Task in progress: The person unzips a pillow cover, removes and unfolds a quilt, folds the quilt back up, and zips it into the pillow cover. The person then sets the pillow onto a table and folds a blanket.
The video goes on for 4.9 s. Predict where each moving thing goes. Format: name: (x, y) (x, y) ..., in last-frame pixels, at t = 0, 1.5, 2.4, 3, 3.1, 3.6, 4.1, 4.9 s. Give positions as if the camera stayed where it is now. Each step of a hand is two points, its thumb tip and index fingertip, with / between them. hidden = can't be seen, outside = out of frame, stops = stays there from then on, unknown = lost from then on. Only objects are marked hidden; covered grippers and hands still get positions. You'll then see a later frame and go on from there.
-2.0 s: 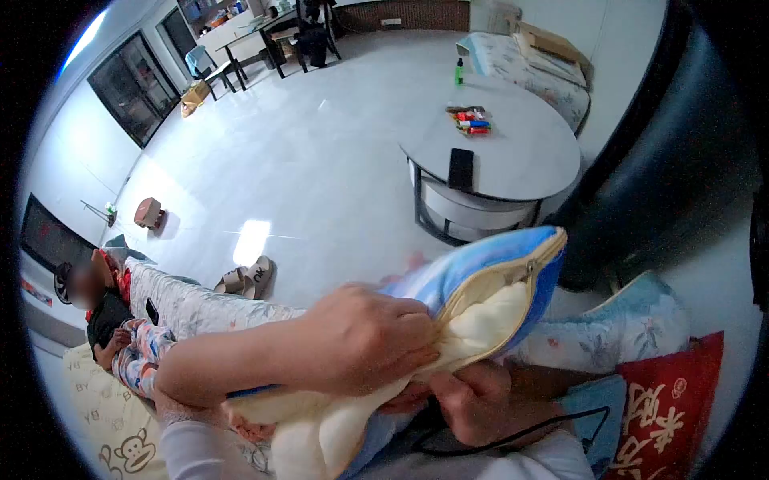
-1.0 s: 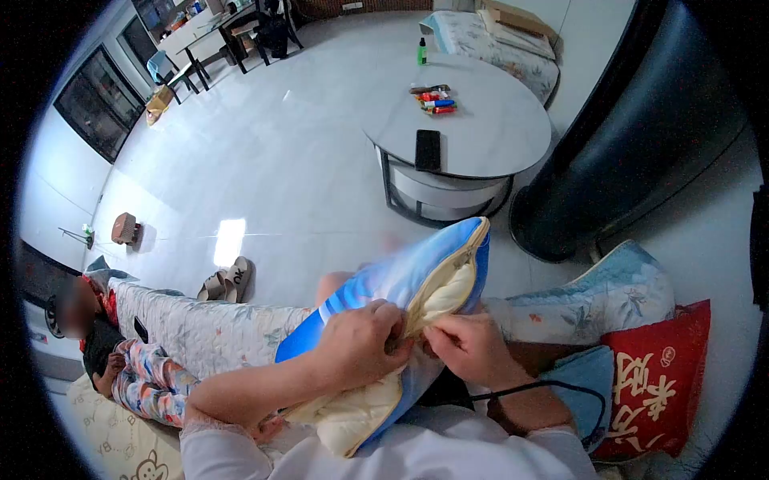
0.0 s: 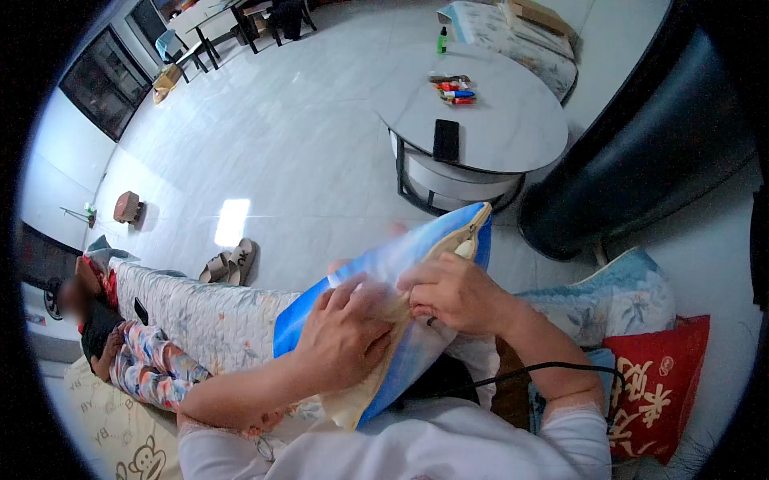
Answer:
blue zippered pillow cover with cream quilt: (390, 312) (384, 305) (339, 340) (309, 348) (310, 345) (309, 329) (312, 331) (313, 335)
left hand: (385, 339)/(394, 319) (382, 325)/(391, 302) (321, 332)/(318, 327) (294, 351)/(291, 340) (296, 351)/(292, 339) (293, 332)/(291, 315) (297, 337)/(289, 324) (346, 310)/(342, 303)
right hand: (419, 319)/(416, 301) (407, 288)/(403, 280) (368, 343)/(359, 314) (354, 352)/(339, 328) (369, 352)/(356, 332) (338, 319)/(347, 308) (356, 320)/(359, 294) (362, 302)/(363, 281)

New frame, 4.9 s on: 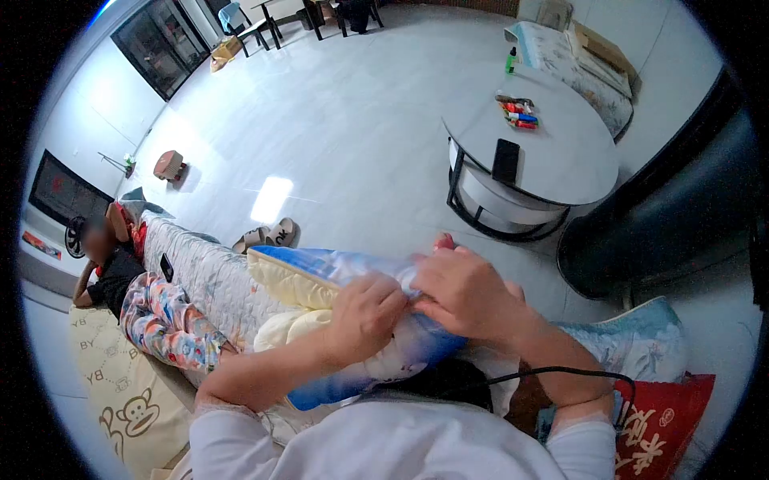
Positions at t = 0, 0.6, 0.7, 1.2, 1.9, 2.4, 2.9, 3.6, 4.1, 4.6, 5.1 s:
blue zippered pillow cover with cream quilt: (367, 326) (370, 321) (369, 322) (360, 320) (365, 322) (375, 312) (380, 308) (388, 313) (392, 311) stops
left hand: (401, 308)/(399, 301) (386, 303)/(381, 298) (385, 305)/(381, 299) (414, 306)/(406, 285) (403, 307)/(389, 309) (325, 301)/(318, 303) (333, 294)/(327, 293) (342, 333)/(343, 308) (368, 334)/(372, 308) (369, 332)/(376, 306) (379, 331)/(374, 312)
right hand: (424, 303)/(429, 284) (431, 305)/(427, 277) (429, 306)/(427, 286) (427, 302)/(430, 289) (423, 313)/(432, 300) (470, 302)/(482, 298) (473, 306)/(482, 288) (389, 326)/(390, 289) (397, 318)/(395, 287) (397, 304)/(400, 295) (412, 301)/(411, 294)

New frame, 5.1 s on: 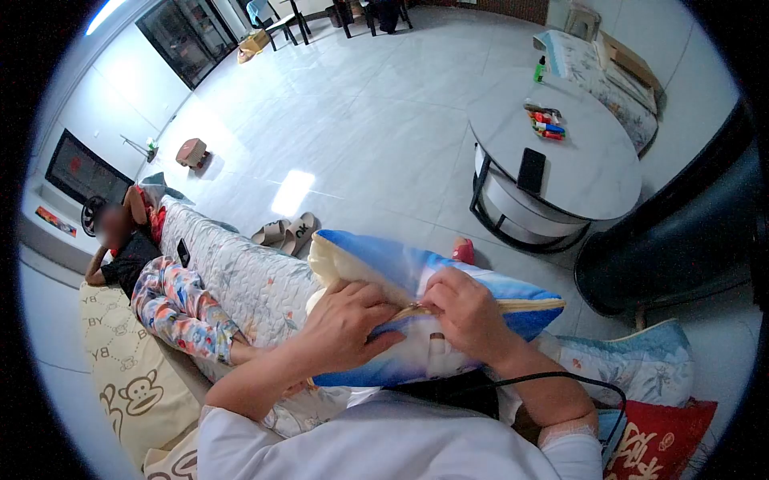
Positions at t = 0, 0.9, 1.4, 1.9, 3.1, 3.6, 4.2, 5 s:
blue zippered pillow cover with cream quilt: (415, 312) (393, 312) (394, 316) (384, 333) (379, 337) (328, 297) (343, 319) (365, 304)
left hand: (397, 335)/(394, 315) (395, 302)/(389, 290) (308, 250)/(300, 252) (374, 307)/(361, 306) (390, 323)/(370, 322) (460, 444)/(427, 410) (497, 374)/(495, 358) (407, 371)/(408, 349)
right hand: (433, 307)/(432, 300) (403, 307)/(428, 293) (450, 315)/(470, 309) (459, 362)/(477, 294) (453, 381)/(486, 295) (457, 387)/(523, 278) (446, 327)/(459, 299) (452, 359)/(473, 283)

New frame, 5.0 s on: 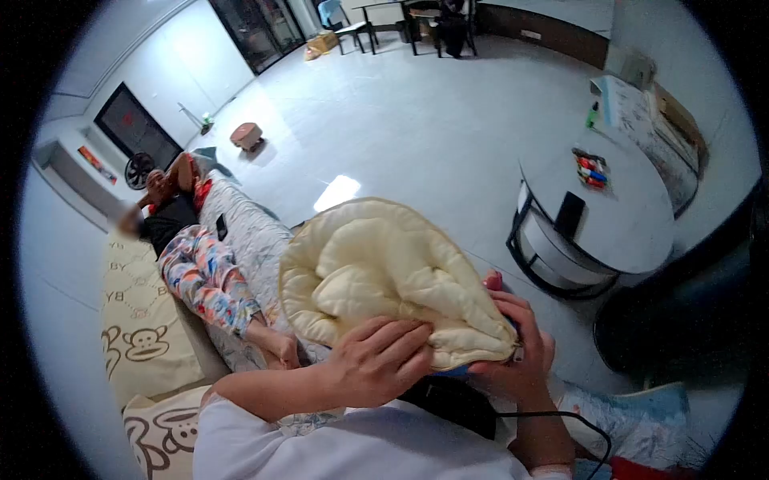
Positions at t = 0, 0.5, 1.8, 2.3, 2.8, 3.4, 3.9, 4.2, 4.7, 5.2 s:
blue zippered pillow cover with cream quilt: (396, 300) (405, 289) (395, 317) (392, 309) (403, 310) (449, 332) (464, 334) (433, 320) (515, 338) (514, 335)
left hand: (419, 370)/(426, 348) (436, 360)/(431, 322) (358, 314)/(357, 301) (361, 319)/(370, 314) (365, 268)/(378, 253) (428, 415)/(432, 400) (483, 376)/(478, 363) (452, 363)/(445, 349) (475, 340)/(485, 318) (478, 331)/(487, 293)
right hand: (463, 364)/(495, 301) (443, 356)/(476, 294) (479, 329)/(488, 331) (472, 322)/(480, 324) (485, 321)/(493, 324) (514, 290)/(529, 295) (382, 254)/(409, 256) (363, 231)/(374, 239) (546, 255)/(515, 280) (507, 275)/(483, 297)

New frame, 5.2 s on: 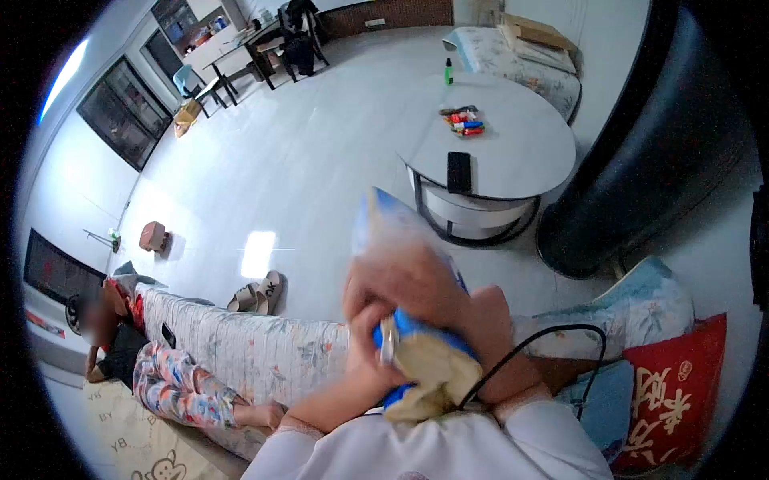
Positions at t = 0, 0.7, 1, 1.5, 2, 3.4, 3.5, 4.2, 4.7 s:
blue zippered pillow cover with cream quilt: (418, 318) (401, 325) (406, 326) (414, 328) (435, 326) (444, 314) (442, 311) (432, 308) (418, 311)
left hand: (390, 328)/(384, 290) (369, 296)/(390, 273) (357, 269)/(376, 267) (382, 270)/(381, 274) (432, 302)/(441, 288) (442, 356)/(417, 295) (432, 352)/(414, 302) (390, 319)/(380, 301) (391, 324)/(376, 308)
right hand: (361, 278)/(364, 301) (380, 261)/(367, 254) (382, 289)/(377, 276) (390, 283)/(397, 273) (448, 307)/(453, 297) (433, 334)/(422, 317) (442, 334)/(432, 319) (410, 336)/(398, 324) (407, 311)/(409, 295)

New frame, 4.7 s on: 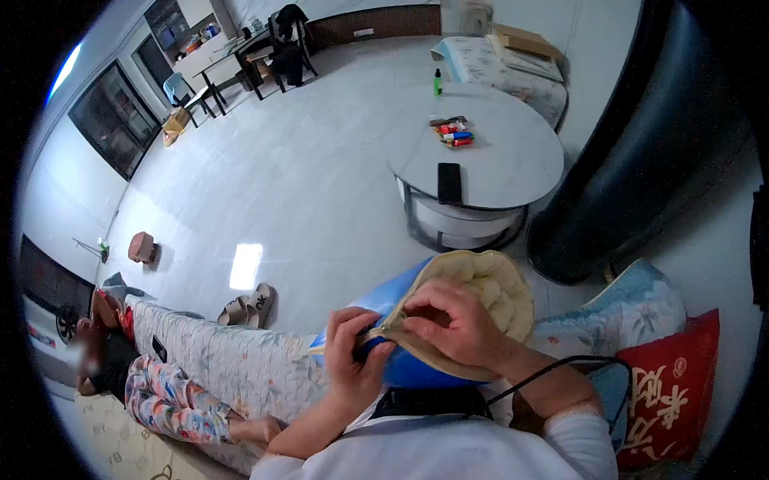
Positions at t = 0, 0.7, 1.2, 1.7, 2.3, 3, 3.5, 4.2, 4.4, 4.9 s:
blue zippered pillow cover with cream quilt: (421, 324) (438, 329) (445, 321) (464, 328) (476, 334) (431, 328) (421, 329) (388, 342) (380, 341) (374, 332)
left hand: (393, 337)/(378, 323) (414, 346)/(402, 340) (442, 337)/(431, 331) (491, 349)/(485, 342) (502, 366)/(495, 359) (416, 345)/(392, 325) (387, 339)/(364, 340) (333, 342)/(314, 357) (327, 339)/(310, 359) (332, 320)/(322, 329)
right hand: (409, 324)/(410, 308) (430, 346)/(436, 335) (454, 335)/(459, 330) (511, 341)/(519, 333) (520, 337)/(529, 338) (423, 341)/(425, 334) (424, 351)/(412, 339) (382, 363)/(357, 342) (367, 362)/(354, 348) (346, 343)/(349, 337)

